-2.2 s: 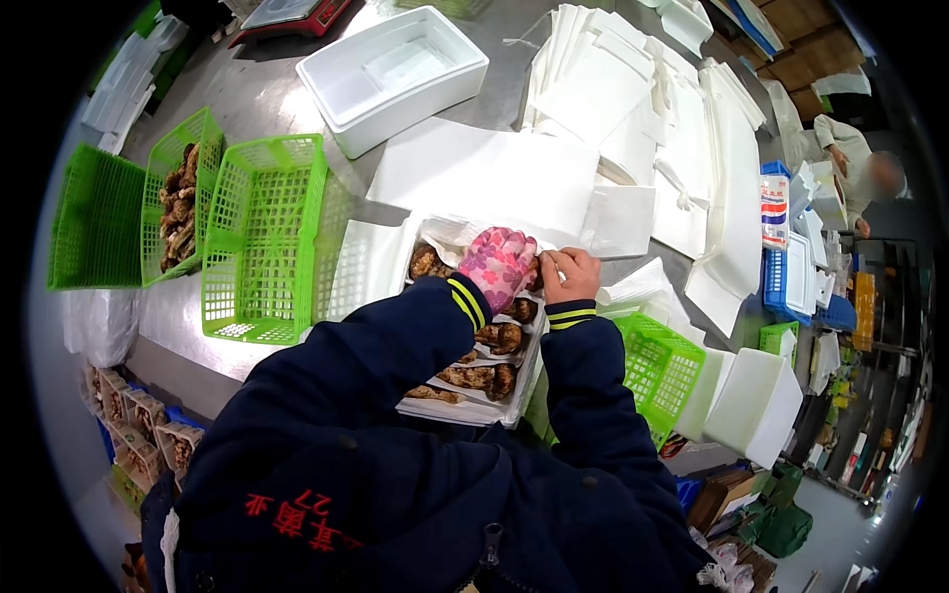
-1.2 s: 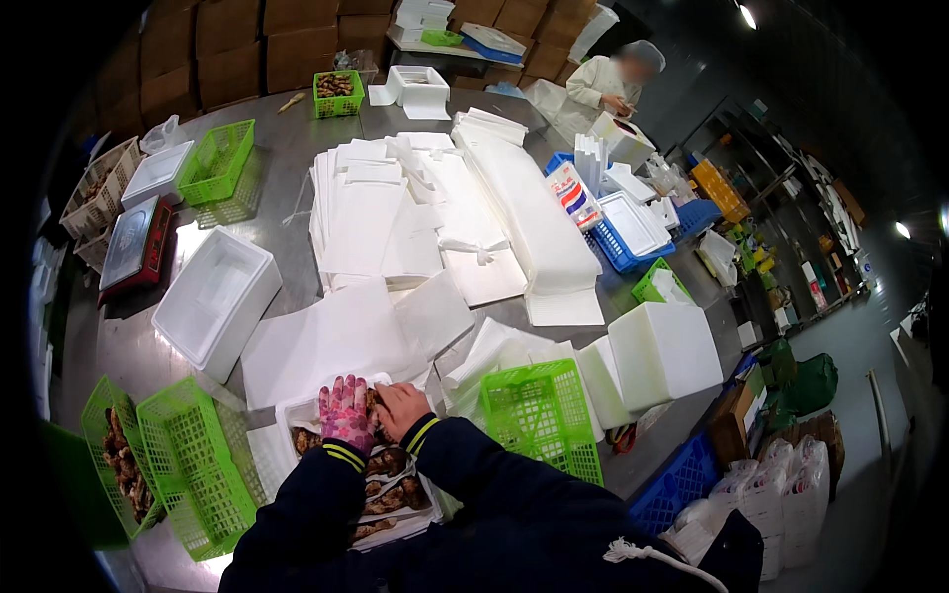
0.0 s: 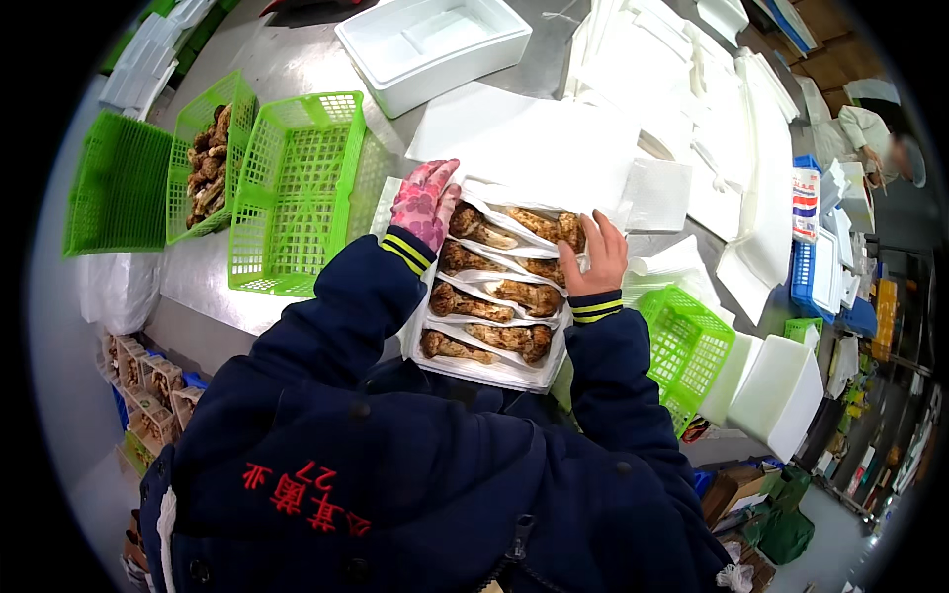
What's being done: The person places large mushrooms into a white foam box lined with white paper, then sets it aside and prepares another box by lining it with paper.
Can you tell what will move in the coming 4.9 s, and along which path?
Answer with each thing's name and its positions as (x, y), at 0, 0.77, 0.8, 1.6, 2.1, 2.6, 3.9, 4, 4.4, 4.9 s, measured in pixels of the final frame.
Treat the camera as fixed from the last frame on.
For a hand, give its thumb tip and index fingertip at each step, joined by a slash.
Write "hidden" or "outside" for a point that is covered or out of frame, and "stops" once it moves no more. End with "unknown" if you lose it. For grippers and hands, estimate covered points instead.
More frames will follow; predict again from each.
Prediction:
left hand: (455, 189)/(456, 164) (478, 219)/(486, 184) (479, 221)/(491, 189) (463, 247)/(459, 198) (506, 234)/(508, 193) (579, 256)/(593, 221) (505, 282)/(526, 261) (539, 271)/(565, 242) (563, 283)/(580, 248) (490, 242)/(510, 206)
right hand: (565, 244)/(583, 218) (510, 219)/(511, 199) (509, 221)/(509, 202) (524, 236)/(529, 213) (533, 241)/(560, 202) (575, 317)/(580, 304) (585, 315)/(590, 315) (583, 324)/(587, 324) (536, 348)/(552, 329) (542, 351)/(560, 331)

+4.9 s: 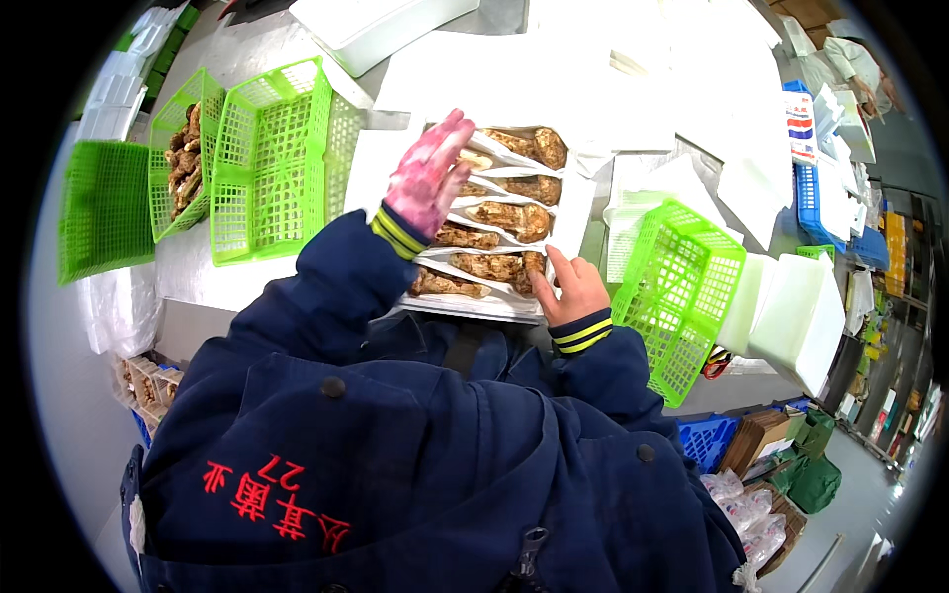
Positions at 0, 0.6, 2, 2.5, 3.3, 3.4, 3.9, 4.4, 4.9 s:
white foam box packed with mushrooms: (485, 219) (489, 214) (478, 215) (483, 213) (568, 126) (605, 102) (756, 122) outside outside
ribbed white paper liner: (374, 172) (374, 172) (490, 195) (486, 209) (568, 127) (607, 103) (771, 121) outside outside
left hand: (458, 166)/(471, 124) (415, 280)/(380, 238) (531, 279)/(538, 252) (407, 287)/(401, 263) (431, 206)/(420, 157) (447, 166)/(433, 115) (437, 190)/(420, 153) (353, 66)/(338, 51) (418, 80)/(404, 84)
right hand: (535, 280)/(552, 257) (527, 314)/(539, 294) (556, 225)/(564, 189) (518, 311)/(527, 274) (570, 261)/(575, 229) (605, 222)/(590, 197) (713, 193)/(729, 195) (698, 75)/(668, 70) outside

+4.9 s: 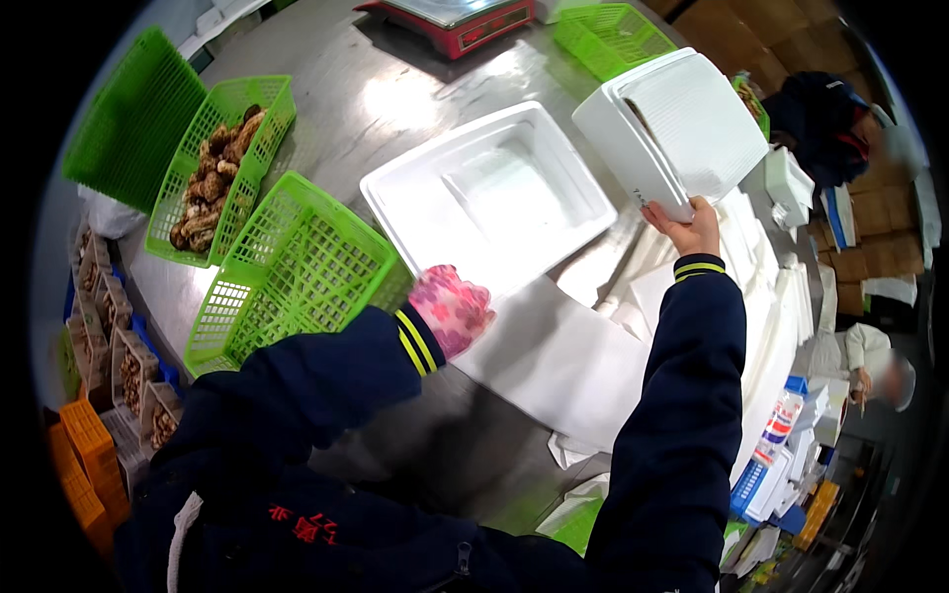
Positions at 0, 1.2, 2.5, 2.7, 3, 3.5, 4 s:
white foam box packed with mushrooms: (670, 130) (617, 150) stops
open white foam box with ice pack: (489, 205) (544, 359) (488, 487) stops
empty green plastic basket: (292, 279) (292, 279) (300, 338) (321, 293) (353, 230) (116, 141) hidden
ribbed white paper liner: (694, 125) hidden (641, 133) stops
left hand: (487, 317)/(470, 310) (463, 262)/(454, 228) (338, 395)/(338, 373) (360, 338)/(363, 322) (386, 285)/(385, 263) (149, 229)/(155, 208) unknown
right hand: (685, 199)/(666, 198) (509, 495)/(506, 487) (547, 518)/(549, 516) (536, 519)/(537, 518) (554, 530)/(552, 530) (587, 506)/(593, 503) (555, 519)/(570, 516)

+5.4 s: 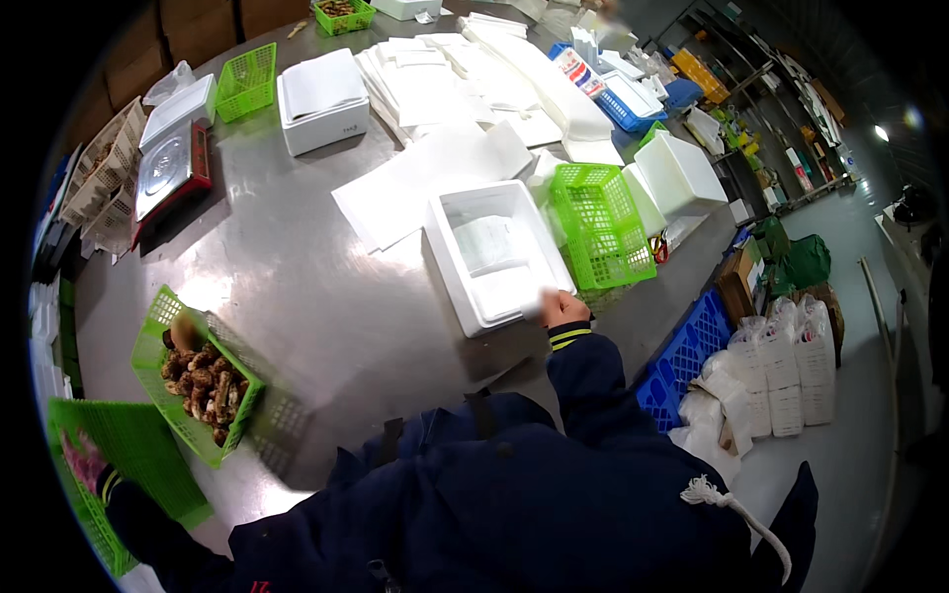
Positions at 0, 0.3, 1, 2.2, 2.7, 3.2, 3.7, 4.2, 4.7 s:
empty green plastic basket: (601, 225) (589, 218) (440, 152) hidden hidden hidden hidden hidden hidden
left hand: (78, 427)/(62, 423) (320, 331)/(295, 311) (472, 242)/(430, 229) unknown
right hand: (543, 292)/(542, 295) (594, 271)/(591, 280) (514, 251)/(499, 234) (459, 243)/(453, 234) (454, 247)/(447, 243) (452, 248)/(445, 245) (457, 266)/(455, 268) (549, 263)/(549, 282) (563, 239)/(568, 232)

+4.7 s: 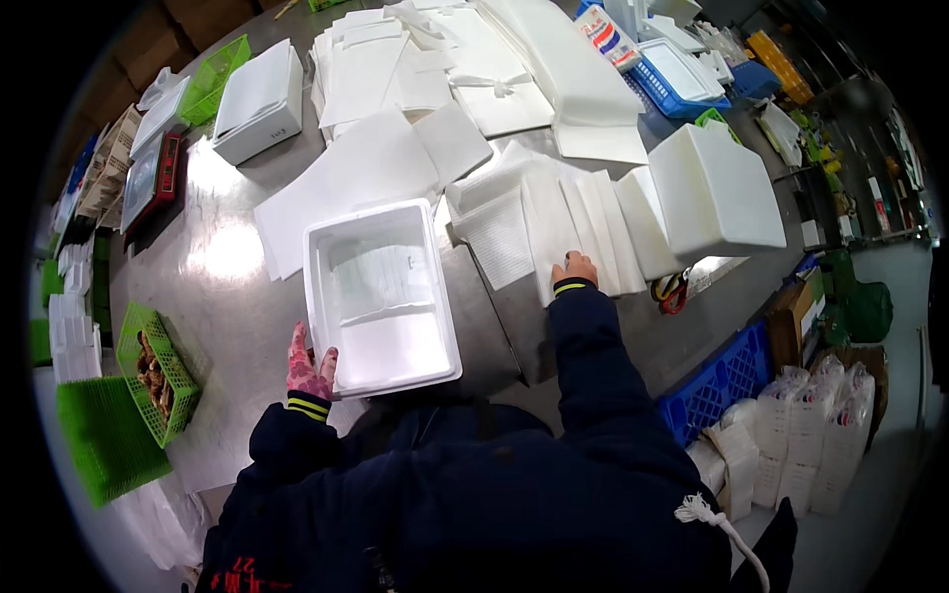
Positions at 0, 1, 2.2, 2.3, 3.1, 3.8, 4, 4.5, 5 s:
white tissue paper sheet: (564, 234) (561, 233) (435, 168) (403, 187) (451, 318) (413, 284) (373, 284) (383, 380) (388, 361)
left hand: (329, 352)/(298, 323) (338, 350)/(311, 322) (360, 286)/(356, 266) (362, 282)/(362, 266) (396, 307)/(412, 309) (362, 345)/(387, 309) (330, 302)/(342, 282) (343, 416)/(335, 387) (370, 403)/(377, 386)
right hand: (556, 269)/(568, 259) (568, 260)/(574, 255) (441, 202)/(429, 190) (404, 214)/(389, 203) (526, 333)/(513, 324) (491, 280)/(439, 251) (454, 286)/(443, 246) (440, 378)/(440, 376) (424, 391)/(412, 331)

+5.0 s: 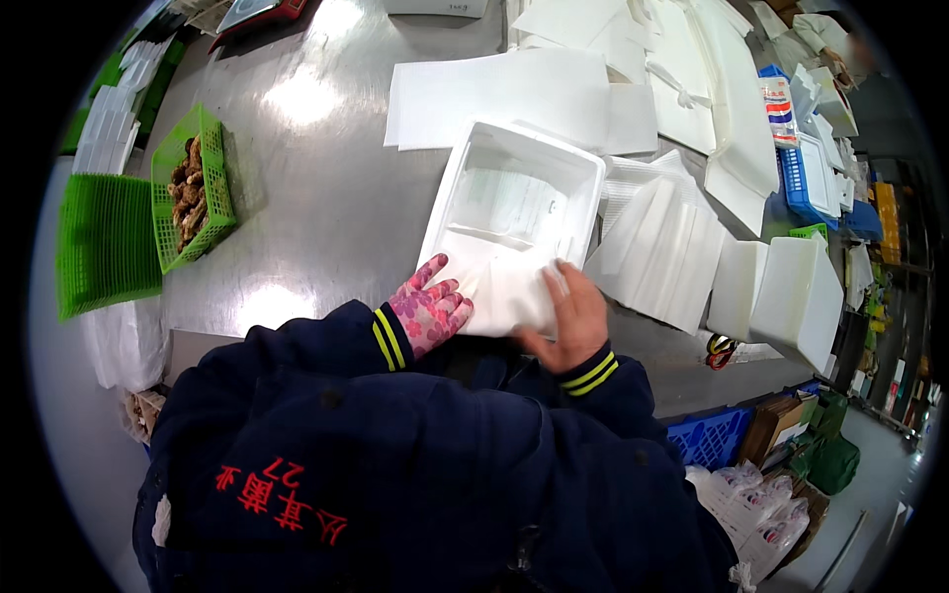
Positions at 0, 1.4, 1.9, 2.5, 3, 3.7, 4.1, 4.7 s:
white tissue paper sheet: (504, 294) (499, 274) (508, 272) stops
white tissue paper sheet: (661, 252) (661, 252) (672, 243) (673, 248) (666, 247) (712, 261) (774, 252) (647, 204)
left hand: (451, 322)/(464, 307) (469, 266)/(473, 258) (478, 267)/(490, 252) (474, 264)/(486, 249) (475, 263)/(485, 248) (475, 266)/(484, 252) (486, 259)/(497, 242) (570, 162)/(609, 184)
right hand: (518, 337)/(541, 276) (508, 289)/(520, 279) (599, 249)/(614, 249) (631, 267)/(639, 270) (631, 269)/(634, 274) (736, 267)/(740, 272) (807, 262)/(796, 234) (701, 282)/(682, 233)

